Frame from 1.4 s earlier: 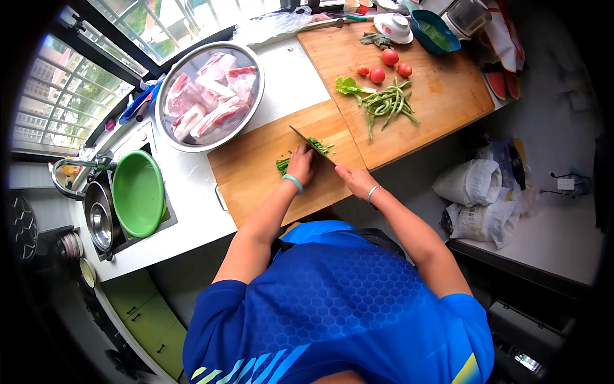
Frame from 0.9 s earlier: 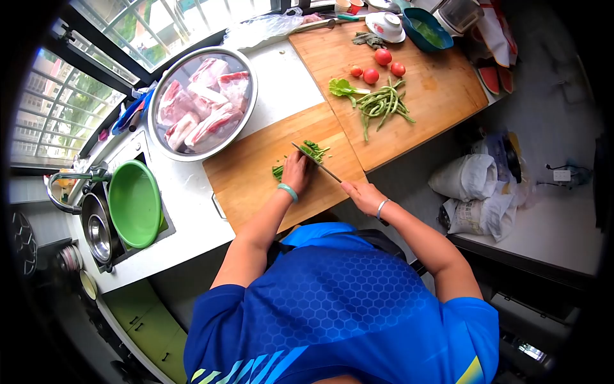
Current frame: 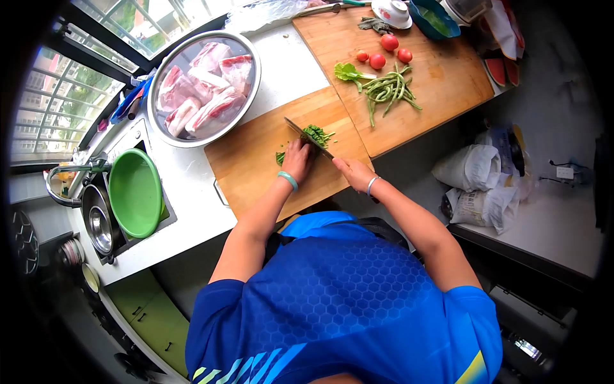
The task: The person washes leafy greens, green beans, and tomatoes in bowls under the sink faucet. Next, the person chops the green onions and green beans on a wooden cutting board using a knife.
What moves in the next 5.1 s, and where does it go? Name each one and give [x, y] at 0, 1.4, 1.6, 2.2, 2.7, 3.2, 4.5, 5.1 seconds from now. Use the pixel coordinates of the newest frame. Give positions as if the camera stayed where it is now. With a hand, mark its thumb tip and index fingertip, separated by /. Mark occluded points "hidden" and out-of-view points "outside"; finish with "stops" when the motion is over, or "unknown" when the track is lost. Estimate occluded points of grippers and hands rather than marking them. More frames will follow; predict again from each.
steel cleaver: [308, 137] [301, 148] [295, 141] [296, 147] [304, 160] [290, 154] [289, 166] [282, 173]
left hand: [311, 157]/[308, 150] [304, 161]/[302, 155] [305, 165]/[304, 159] [302, 165]/[298, 161] [302, 173]/[300, 163] [296, 170]/[294, 166] [284, 171]/[284, 167] [269, 178]/[274, 170]
right hand: [335, 160]/[337, 165] [328, 171]/[331, 171] [325, 163]/[330, 177] [323, 167]/[328, 178] [335, 187]/[339, 196] [315, 178]/[320, 181] [316, 189]/[323, 195] [310, 196]/[316, 198]

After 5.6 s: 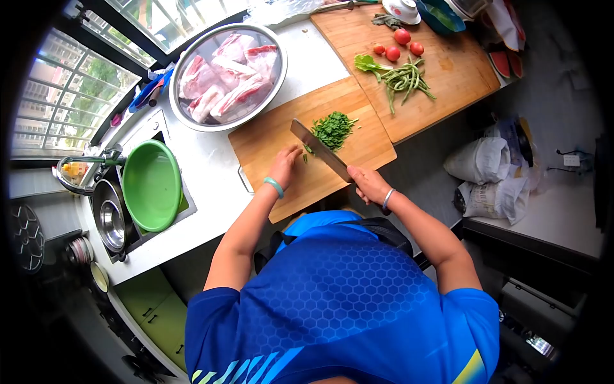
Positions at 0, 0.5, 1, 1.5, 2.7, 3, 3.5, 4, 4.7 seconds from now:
steel cleaver: [319, 149] [327, 158] [347, 163] [361, 172] [428, 139] [398, 137] [317, 150] [348, 127] hidden
bunch of green onions: [332, 132] [332, 132] [332, 132] [339, 133] [383, 110] [383, 110] [338, 130] [358, 116] [351, 120]
bunch of green beans: [405, 80] [405, 80] [405, 80] [405, 80] [419, 81] [414, 48] [293, 95] [293, 146] [286, 156]
left hand: [297, 160]/[298, 155] [270, 134]/[271, 130] [319, 141]/[324, 135] [333, 131]/[340, 125] [420, 86]/[420, 76] [427, 57]/[419, 41] [310, 104]/[301, 77] [294, 158]/[287, 135] [283, 204]/[265, 198]
right hand: [350, 168]/[347, 179] [359, 181]/[364, 167] [375, 189]/[382, 168] [390, 195]/[394, 174] [444, 155]/[438, 143] [432, 152]/[423, 145] [342, 166]/[340, 173] [372, 150]/[370, 158] unknown

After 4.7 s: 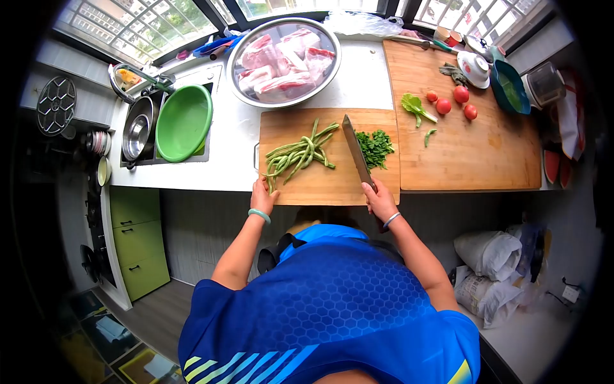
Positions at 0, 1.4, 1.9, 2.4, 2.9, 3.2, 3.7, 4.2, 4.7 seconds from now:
steel cleaver: hidden [356, 144] [371, 160] [370, 163] [360, 141] [355, 141] [347, 144] [338, 140] [336, 146]
bunch of green beans: [299, 154] [316, 146] [313, 159] [313, 159] [313, 159] [310, 149] [305, 151] stops
single curved green bean piece: [428, 136] [428, 136] [428, 136] [427, 143] [321, 121] hidden hidden hidden hidden
left hand: [277, 192]/[264, 179] [342, 150]/[347, 141] [422, 123]/[428, 126] [429, 137]/[431, 135] [312, 119]/[317, 115] [306, 154]/[307, 133] [321, 161]/[322, 137] [321, 160]/[322, 147] [320, 154]/[321, 151]

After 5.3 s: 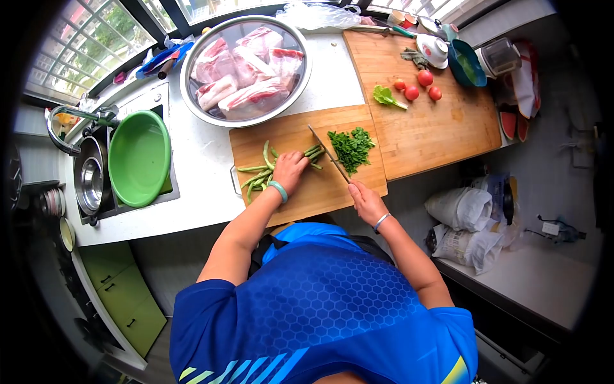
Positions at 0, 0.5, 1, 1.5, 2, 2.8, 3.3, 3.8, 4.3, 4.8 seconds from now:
steel cleaver: [328, 153] [328, 150] [324, 150] [323, 152] [313, 149] [315, 168] [313, 163] [313, 161] [309, 169] [310, 174]
right hand: [350, 186]/[350, 183] [352, 186]/[350, 183] [346, 183]/[345, 185] [346, 188]/[344, 186] [336, 181]/[335, 179] [341, 200]/[341, 194] [340, 196]/[339, 196] [336, 188]/[334, 191] [333, 204]/[334, 202] [337, 205]/[335, 204]

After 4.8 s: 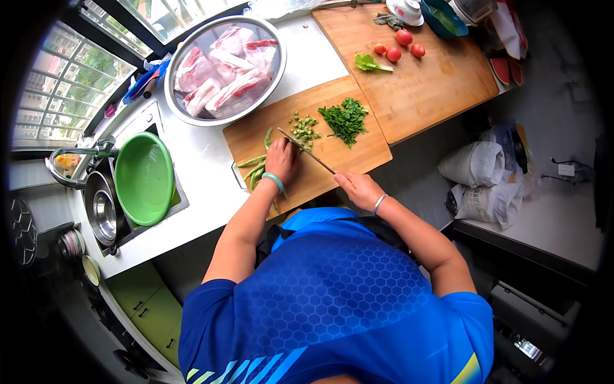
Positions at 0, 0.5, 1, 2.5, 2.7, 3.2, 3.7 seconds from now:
steel cleaver: [305, 150] [303, 147] [317, 137] [303, 144] [305, 145] [297, 148] [303, 155]
right hand: [338, 175]/[338, 176] [335, 174]/[336, 177] [345, 156]/[343, 167] [340, 159]/[342, 160] [341, 166]/[342, 169] [327, 173]/[331, 169] [334, 178]/[338, 176]

